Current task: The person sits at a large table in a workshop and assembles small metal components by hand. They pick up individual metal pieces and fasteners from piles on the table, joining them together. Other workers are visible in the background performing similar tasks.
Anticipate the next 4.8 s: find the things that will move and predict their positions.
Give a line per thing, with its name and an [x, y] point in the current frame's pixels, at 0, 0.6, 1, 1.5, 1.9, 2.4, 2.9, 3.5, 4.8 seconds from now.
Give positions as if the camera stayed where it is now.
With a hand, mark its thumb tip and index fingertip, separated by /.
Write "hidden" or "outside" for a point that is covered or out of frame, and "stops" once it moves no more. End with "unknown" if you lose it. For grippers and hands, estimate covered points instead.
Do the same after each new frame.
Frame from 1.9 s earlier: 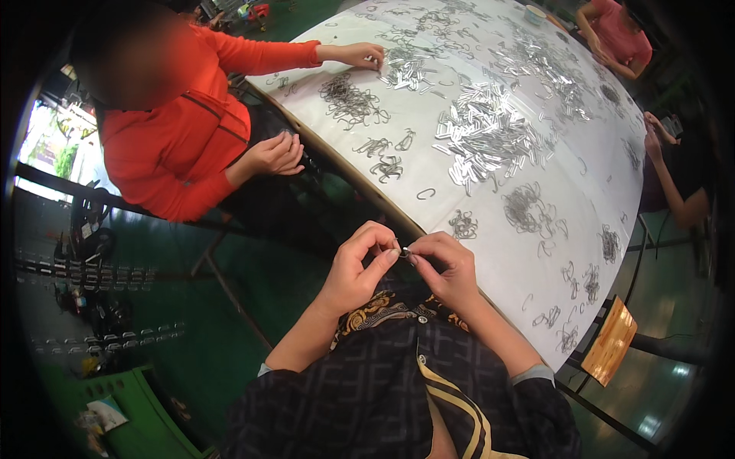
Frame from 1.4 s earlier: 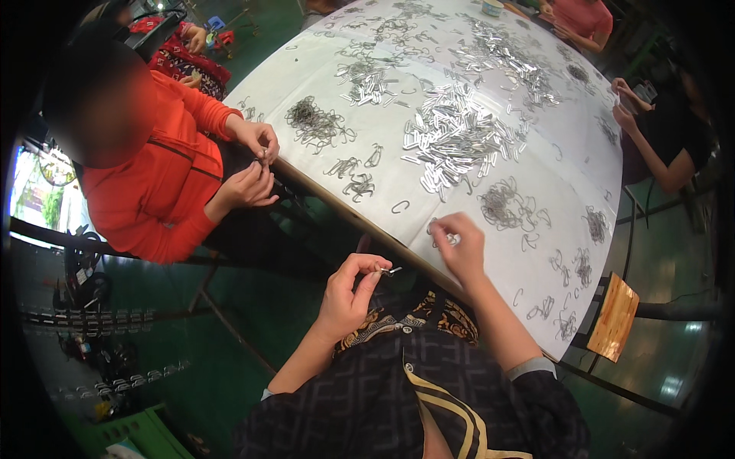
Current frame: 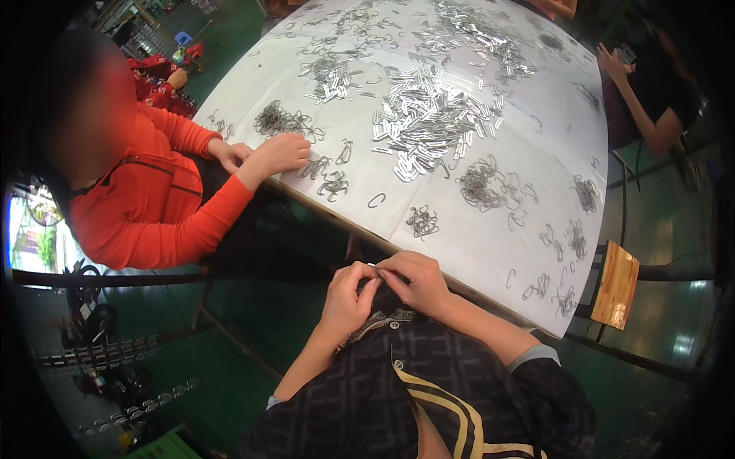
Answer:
metal link chain: [374, 267] [385, 268] [387, 271] [386, 269] [382, 274] [394, 270] [389, 273] stops
curved wire hook: [444, 170] [444, 170] [442, 178] [438, 190] [427, 189] hidden hidden hidden [384, 264]
left hand: [375, 280]/[373, 275] [423, 191]/[434, 178] [430, 192]/[443, 183] [423, 184]/[428, 182] [415, 184]/[412, 186] [429, 182]/[428, 183] [327, 162]/[325, 164] [427, 192]/[425, 192] [382, 268]/[379, 267]
right hand: [384, 272]/[382, 268] [392, 276]/[393, 269] [395, 279]/[396, 271] [393, 278]/[395, 271] [391, 281]/[391, 275] [399, 276]/[399, 272] [396, 277]/[395, 272] [397, 279]/[396, 274] [393, 274]/[393, 267]

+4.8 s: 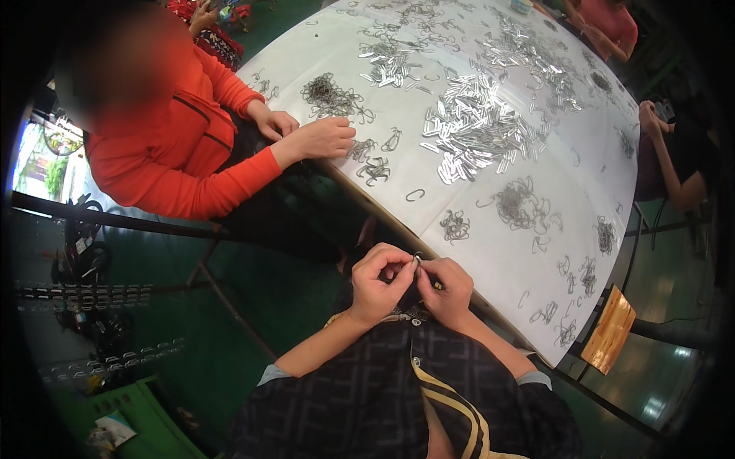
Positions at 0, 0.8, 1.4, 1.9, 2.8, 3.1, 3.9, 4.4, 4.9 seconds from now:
metal link chain: [417, 264] [410, 267] [417, 265] [423, 262] [422, 265] [435, 270] [428, 272] [419, 280] [431, 293]
flat silver metal link: hidden [468, 175] [459, 185] [423, 249] hidden hidden hidden hidden hidden
curved wire hook: hidden hidden hidden hidden hidden [488, 200] [479, 229] [472, 249] [511, 292]
left hand: [411, 263]/[408, 261] [409, 272]/[406, 269] [414, 271]/[412, 268] [419, 272]/[416, 268] [433, 229]/[432, 225] [477, 213]/[475, 212] [448, 226]/[446, 224] [461, 254]/[461, 249] [502, 285]/[506, 283]
right hand: [418, 271]/[421, 265] [469, 181]/[471, 174] [461, 190]/[461, 187] [429, 257]/[426, 252] [430, 271]/[429, 264] [440, 276]/[440, 269] [434, 280]/[435, 273] [427, 291]/[431, 285] [436, 302]/[440, 294]

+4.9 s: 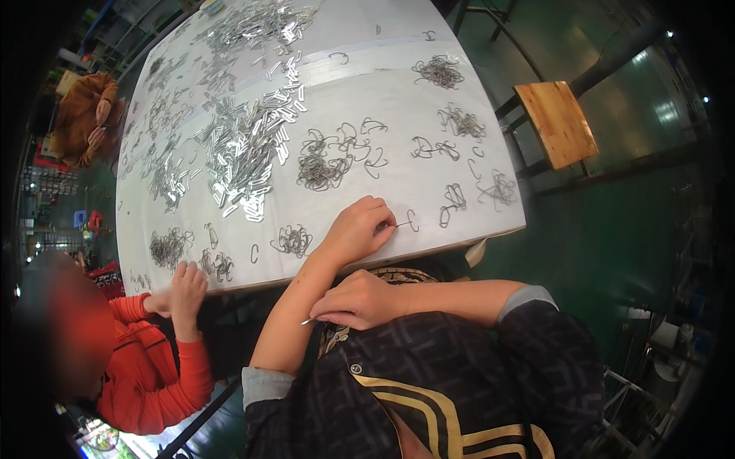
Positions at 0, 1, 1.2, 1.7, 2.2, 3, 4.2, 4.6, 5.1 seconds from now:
small bunch of wire hooks: [455, 196] [455, 196] [455, 196] [455, 196] [458, 203] [266, 206] [204, 256] hidden hidden
left hand: [388, 229]/[389, 224] [390, 225]/[418, 216] [416, 223]/[442, 216] [425, 221]/[447, 208] [440, 214]/[439, 211] [274, 205]/[269, 202] [212, 248]/[204, 248] [313, 183]/[312, 168] [337, 183]/[343, 169]

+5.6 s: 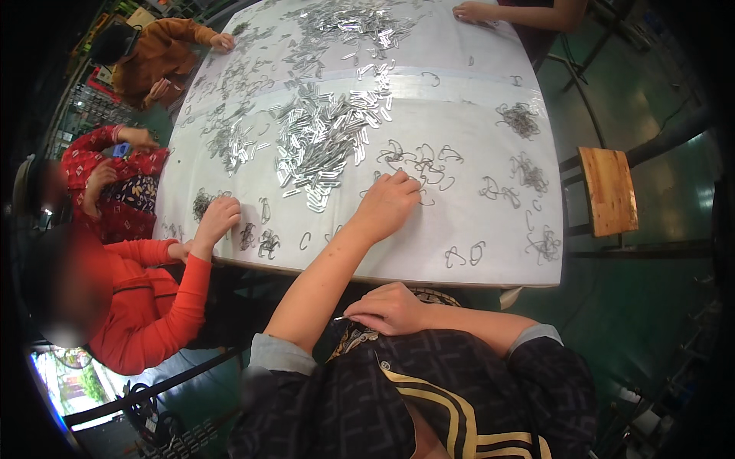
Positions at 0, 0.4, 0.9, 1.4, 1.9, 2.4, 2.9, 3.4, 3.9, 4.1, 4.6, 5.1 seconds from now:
metal link chain: [340, 319] [340, 319] [338, 320] [350, 318] [351, 303] [334, 292] [327, 295] [317, 298] [322, 300] [324, 299] [331, 293] [332, 296]
curved wire hook: hidden hidden [444, 198] [410, 227] [368, 262] [323, 298] hidden hidden hidden hidden hidden hidden
flat silver metal link: hidden hidden hidden hidden hidden hidden hidden hidden [340, 177] [329, 208] [329, 274] [327, 291]
left hand: [406, 204]/[415, 199] [422, 203]/[431, 197] [432, 209]/[436, 205] [444, 216]/[441, 214] [368, 224]/[366, 223] [318, 305]/[316, 301] [318, 301]/[312, 300] [319, 302]/[314, 302] [321, 306]/[317, 306] [323, 304]/[318, 302] [331, 299]/[325, 296] [334, 308]/[329, 303]
right hand: [354, 319]/[348, 315] [353, 320]/[346, 315] [353, 320]/[346, 315] [362, 317]/[354, 313] [362, 304]/[354, 301] [340, 295]/[334, 291] [338, 295]/[334, 292] [341, 198]/[341, 191] [339, 182]/[339, 176] [331, 210]/[335, 208] [333, 282]/[333, 276] [332, 295]/[329, 292]

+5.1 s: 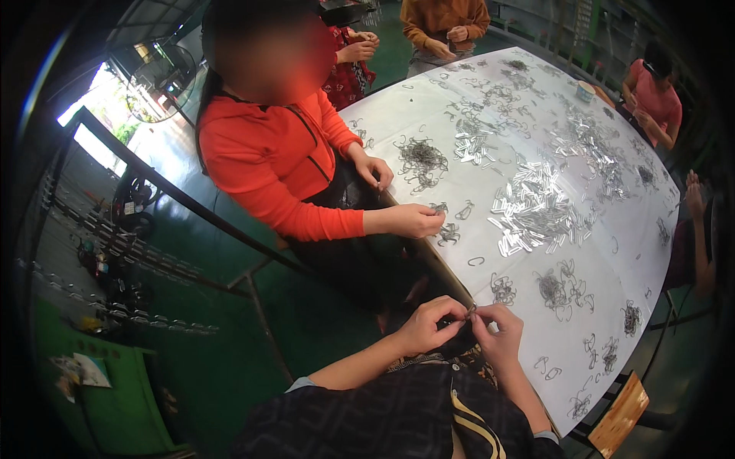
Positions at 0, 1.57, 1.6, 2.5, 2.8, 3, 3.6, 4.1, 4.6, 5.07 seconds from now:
metal link chain: [470, 316] [460, 325] [462, 324] [461, 332] [456, 333] stops
left hand: [458, 324]/[460, 317] [374, 382]/[381, 341] [346, 425]/[368, 363] outside outside outside outside outside [502, 297]/[494, 292] [536, 293]/[546, 293]
right hand: [473, 315]/[475, 311] [465, 329]/[467, 326] [466, 329]/[468, 327] [470, 334]/[472, 331] [469, 333]/[471, 330] [471, 334]/[472, 331] [470, 334]/[472, 333] [466, 336]/[468, 334] [454, 340]/[458, 335] [458, 344]/[463, 340]

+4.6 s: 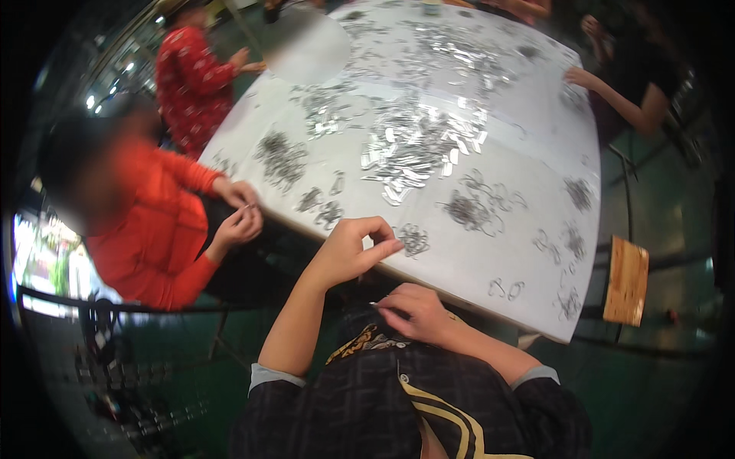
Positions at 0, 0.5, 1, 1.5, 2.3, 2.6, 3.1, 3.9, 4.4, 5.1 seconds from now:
metal link chain: [374, 305] [381, 307] [382, 305] [392, 307] [404, 306] [404, 306] [394, 310] [389, 313] [385, 315] hidden
curved wire hook: hidden hidden hidden hidden hidden hidden hidden hidden [476, 185] [490, 206]
left hand: [400, 252]/[391, 250] [456, 221]/[466, 215] [467, 205]/[478, 187] [495, 222]/[505, 207] [453, 267]/[454, 259] [453, 270]/[454, 261] [423, 224]/[425, 219] [496, 217]/[515, 204] [481, 219]/[484, 219] [482, 215]/[479, 213]
right hand: [384, 313]/[382, 307] [390, 314]/[392, 309] [391, 312]/[393, 307] [399, 313]/[402, 308] [411, 308]/[410, 305] [411, 308]/[410, 305] [402, 316]/[402, 311] [399, 316]/[400, 310] [395, 318]/[393, 311] [398, 319]/[400, 312]

